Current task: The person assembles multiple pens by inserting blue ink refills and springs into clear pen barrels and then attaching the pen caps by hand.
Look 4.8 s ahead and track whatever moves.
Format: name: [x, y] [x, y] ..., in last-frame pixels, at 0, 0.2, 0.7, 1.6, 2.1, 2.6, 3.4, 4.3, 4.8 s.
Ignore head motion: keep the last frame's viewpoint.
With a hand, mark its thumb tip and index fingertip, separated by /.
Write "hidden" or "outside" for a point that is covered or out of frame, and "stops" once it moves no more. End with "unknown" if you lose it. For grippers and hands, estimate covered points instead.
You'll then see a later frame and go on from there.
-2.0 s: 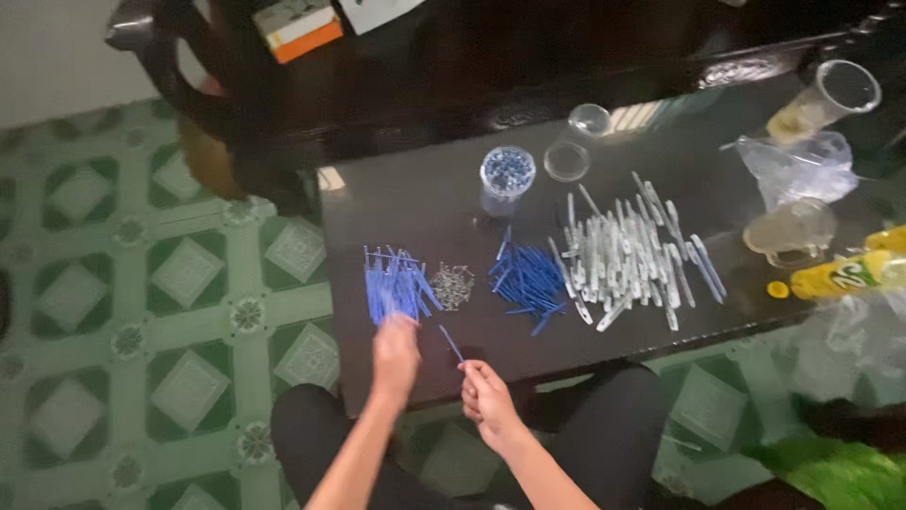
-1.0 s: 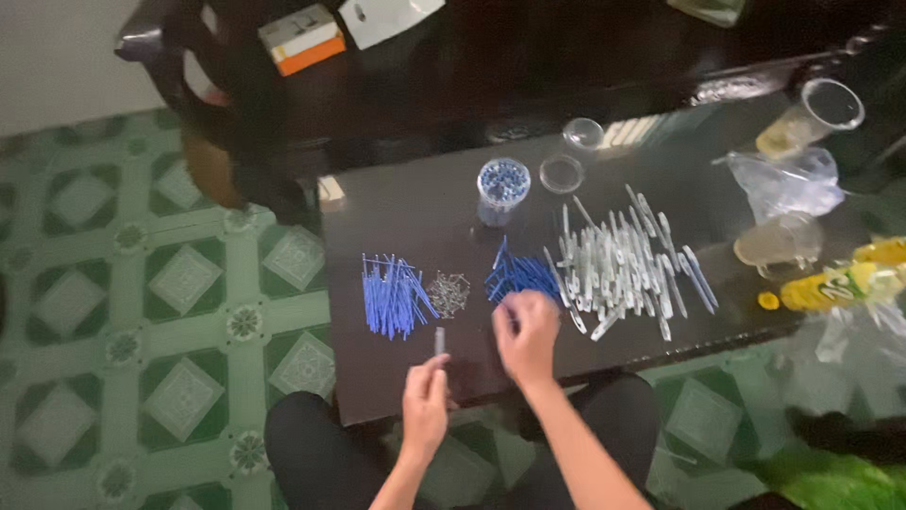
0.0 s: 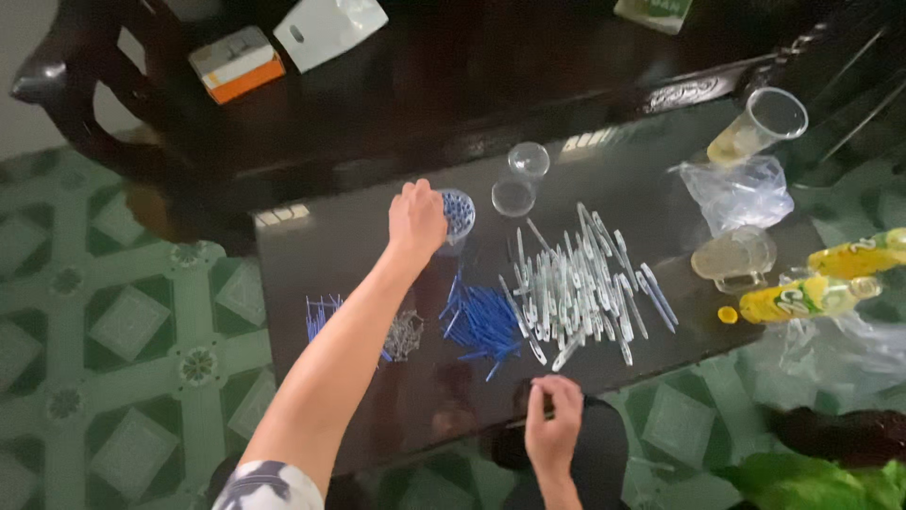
clear pen barrel: hidden [429, 231] [421, 446] [380, 459] [343, 434] [332, 429] [330, 408] [338, 306] [285, 453]
blue ink refill: hidden hidden hidden hidden [393, 478] [396, 465] [401, 444] [433, 422] [361, 393]
left hand: [431, 212]/[430, 213] [410, 240]/[405, 248] [410, 462]/[418, 460] [375, 444]/[382, 456] [331, 419]/[342, 430] [322, 417]/[329, 424] [308, 395]/[325, 399] [337, 296]/[341, 304] [267, 443]/[284, 444]
right hand: [540, 386]/[535, 386] [495, 424]/[486, 424] [417, 455]/[409, 458] [408, 492]/[413, 505] [403, 485]/[402, 484] [408, 459]/[401, 461] [423, 459]/[416, 474] [453, 444]/[439, 454] [369, 405]/[358, 409]

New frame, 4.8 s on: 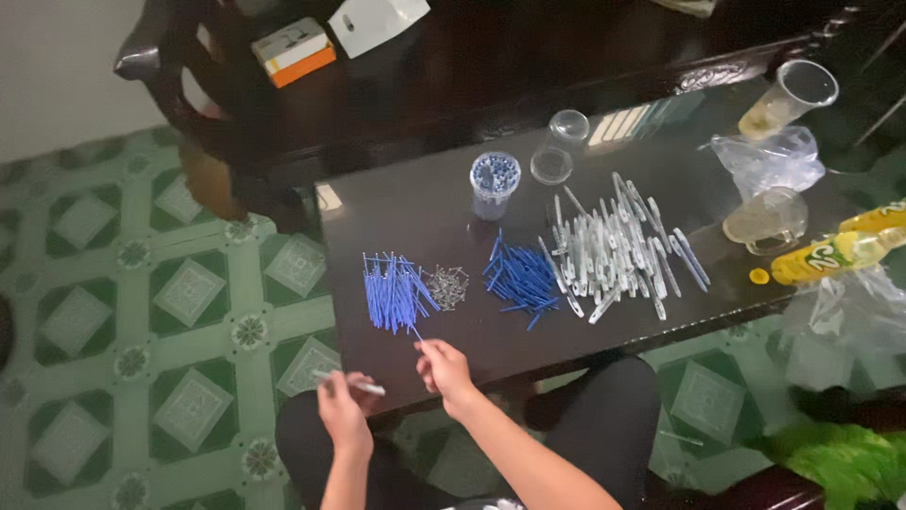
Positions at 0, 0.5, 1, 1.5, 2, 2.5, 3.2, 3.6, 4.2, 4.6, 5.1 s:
clear pen barrel: [350, 382] [470, 353] [628, 274] hidden hidden hidden hidden hidden hidden hidden hidden
clear pen barrel: hidden hidden hidden hidden [454, 362] [437, 375] [406, 381] [402, 379] [385, 335] [436, 263] [348, 344]
blue ink refill: hidden hidden hidden hidden hidden hidden hidden [443, 409] [455, 384] [496, 364] [478, 344]
left hand: [334, 373]/[349, 375] [457, 364]/[454, 357] [490, 183]/[489, 180] [472, 175]/[472, 177] [441, 392]/[446, 389] [437, 371]/[445, 380] [414, 372]/[419, 380] [404, 367]/[407, 373] [391, 326]/[396, 335] [448, 262]/[445, 267] [350, 335]/[356, 332]
right hand: [424, 342]/[413, 347] [478, 371]/[473, 368] [622, 271]/[630, 269] [558, 354]/[552, 352] [453, 373]/[453, 387] [466, 406]/[460, 416] [457, 418]/[456, 417] [445, 411]/[441, 411] [468, 394]/[466, 409] [506, 381]/[496, 380] [488, 363]/[482, 363]

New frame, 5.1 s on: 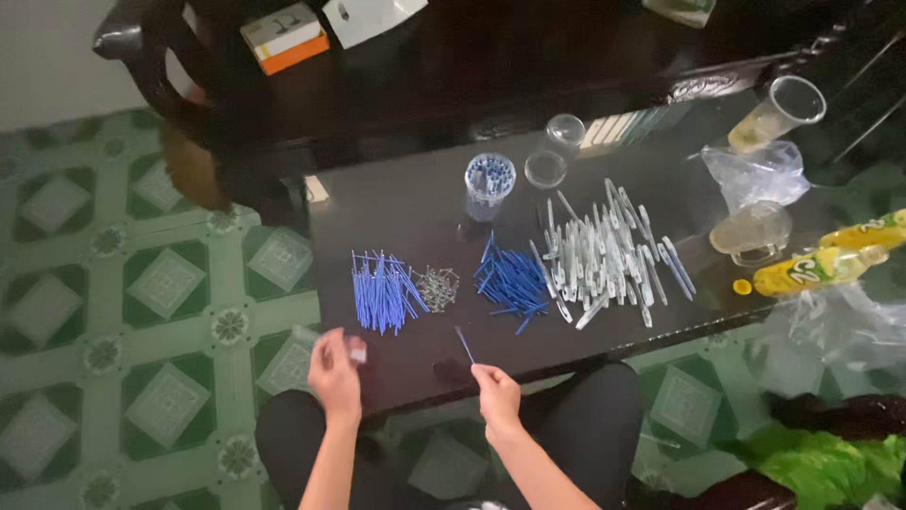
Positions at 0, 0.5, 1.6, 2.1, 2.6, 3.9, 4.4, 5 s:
clear pen barrel: [334, 344] [343, 405] [494, 298] [638, 284] hidden hidden hidden hidden
blue ink refill: [466, 347] [396, 300] hidden hidden hidden hidden hidden hidden
clear pen barrel: hidden hidden hidden hidden hidden [500, 148] [478, 350] [420, 367]
left hand: [336, 335]/[343, 332] [346, 398]/[360, 397] [501, 295]/[506, 293] [484, 180]/[479, 173] [493, 176]/[486, 173] [493, 130]/[487, 137] [436, 368]/[445, 372] [421, 363]/[427, 367]
right hand: [476, 366]/[470, 366] [394, 310]/[396, 312] [510, 323]/[502, 317] [635, 297]/[638, 289] [602, 346]/[593, 343] [541, 364]/[528, 365] [471, 354]/[458, 358] [447, 388]/[445, 416]

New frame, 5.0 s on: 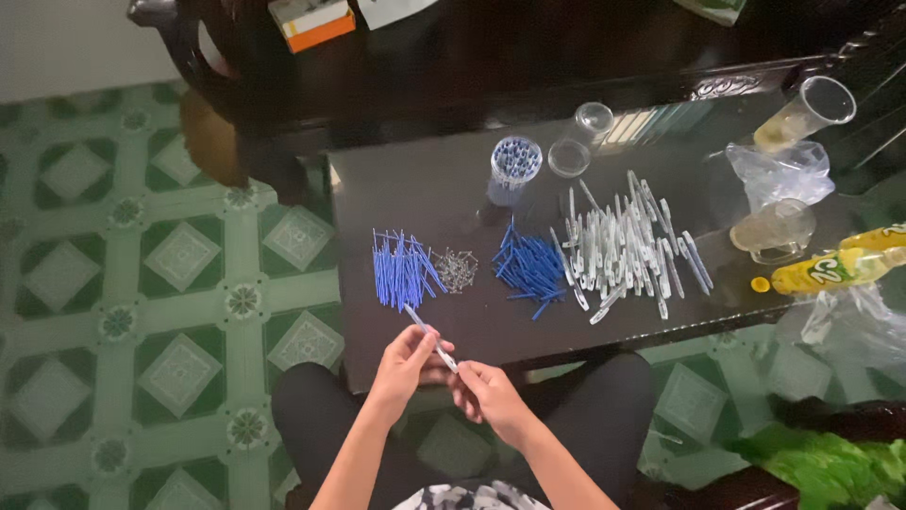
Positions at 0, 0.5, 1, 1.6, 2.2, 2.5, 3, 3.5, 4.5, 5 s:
clear pen barrel: [432, 340] [388, 317] [401, 314] [456, 252] [408, 295] [389, 261] [473, 299] [671, 283] hidden hidden
blue ink refill: hidden [440, 355] [443, 353] [488, 342] [433, 333] hidden hidden hidden hidden hidden
clear pen barrel: hidden hidden hidden hidden hidden hidden hidden hidden [487, 321] [428, 350]
left hand: [433, 336]/[439, 341] [386, 311]/[393, 317] [404, 309]/[409, 317] [460, 253]/[462, 254] [424, 308]/[427, 317] [408, 265]/[400, 268] [483, 314]/[489, 307] [524, 184]/[524, 188] [442, 335]/[448, 335] [421, 341]/[430, 343]
right hand: [458, 363]/[454, 390] [456, 368]/[458, 390] [454, 362]/[458, 375] [497, 358]/[490, 369] [439, 339]/[434, 350] [509, 344]/[492, 346] [500, 307]/[499, 296] [662, 283]/[670, 279] [480, 320]/[466, 309] [455, 381]/[454, 404]

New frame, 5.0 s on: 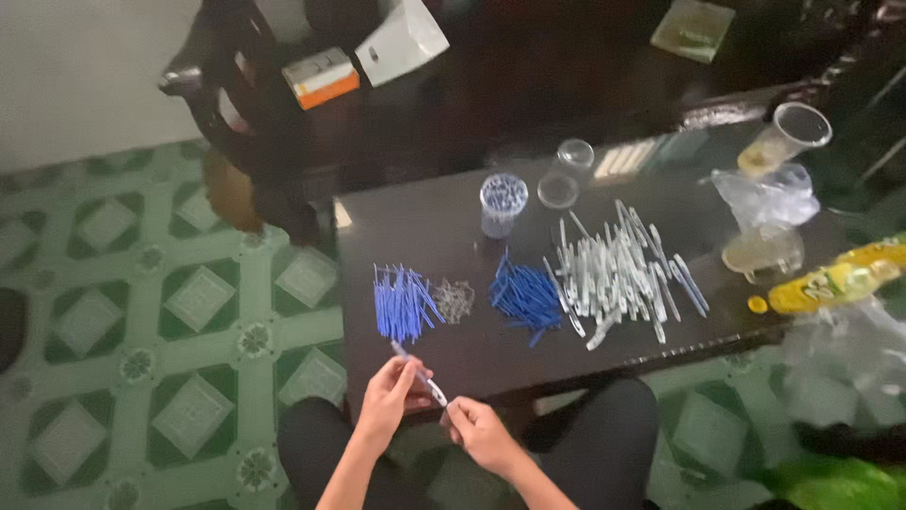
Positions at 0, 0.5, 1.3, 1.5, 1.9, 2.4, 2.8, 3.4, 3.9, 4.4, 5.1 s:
clear pen barrel: [420, 374] [415, 356] [419, 345] [422, 316] [438, 269] [349, 356] [434, 386] [534, 308] [658, 281] hidden hidden
blue ink refill: hidden [453, 388] [454, 383] [461, 369] [481, 366] [415, 314] hidden hidden hidden hidden hidden
clear pen barrel: hidden hidden hidden hidden hidden hidden hidden hidden hidden [496, 185] [422, 396]
left hand: [413, 366]/[422, 368] [417, 354]/[418, 355] [424, 344]/[425, 347] [429, 314]/[428, 318] [446, 274]/[442, 276] [351, 352]/[356, 354] [442, 385]/[440, 398] [534, 326]/[533, 316] [499, 189]/[499, 185] [477, 194]/[466, 199] [434, 399]/[442, 404]
right hand: [447, 404]/[447, 427] [458, 398]/[459, 407] [458, 391]/[458, 397] [472, 391]/[473, 401] [492, 386]/[487, 398] [412, 324]/[408, 330] [501, 365]/[490, 375] [533, 312]/[529, 309] [652, 279]/[660, 267] [559, 357]/[551, 355] [439, 412]/[433, 426]

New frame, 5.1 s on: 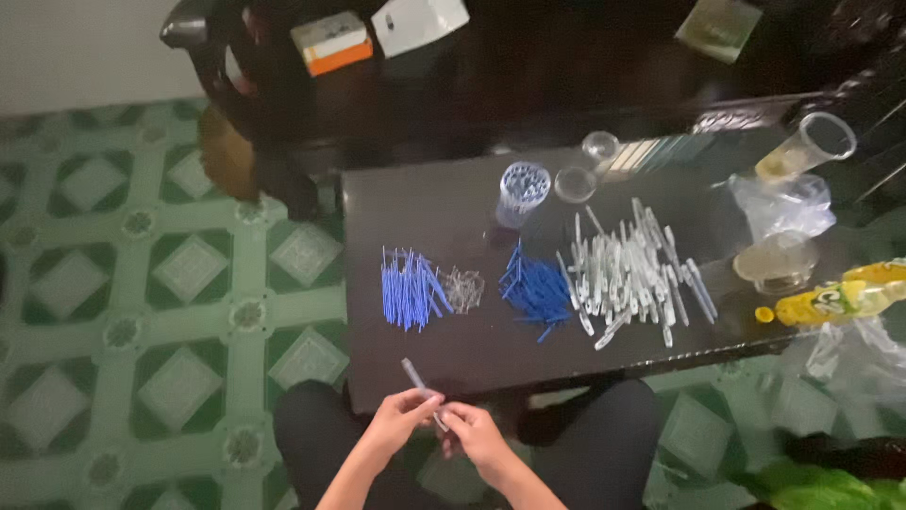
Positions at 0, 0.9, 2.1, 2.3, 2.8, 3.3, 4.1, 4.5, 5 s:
clear pen barrel: [425, 394] [401, 350] [421, 314] [446, 271] [366, 300] [369, 400] [568, 294] [679, 302] hidden
blue ink refill: hidden [440, 383] [461, 370] [482, 373] [448, 339] hidden hidden hidden hidden
left hand: [438, 398]/[445, 403] [408, 343]/[416, 357] [427, 308]/[433, 319] [458, 270]/[458, 278] [372, 294]/[383, 305] [371, 391]/[388, 400] [560, 299]/[554, 301] [532, 197]/[526, 194] [502, 249]/[495, 258]
right hand: [441, 411]/[434, 425] [451, 393]/[447, 402] [472, 390]/[468, 405] [489, 394]/[479, 408] [454, 358]/[440, 365] [451, 356]/[446, 363] [576, 317]/[568, 318] [668, 300]/[683, 292] [532, 330]/[518, 323]

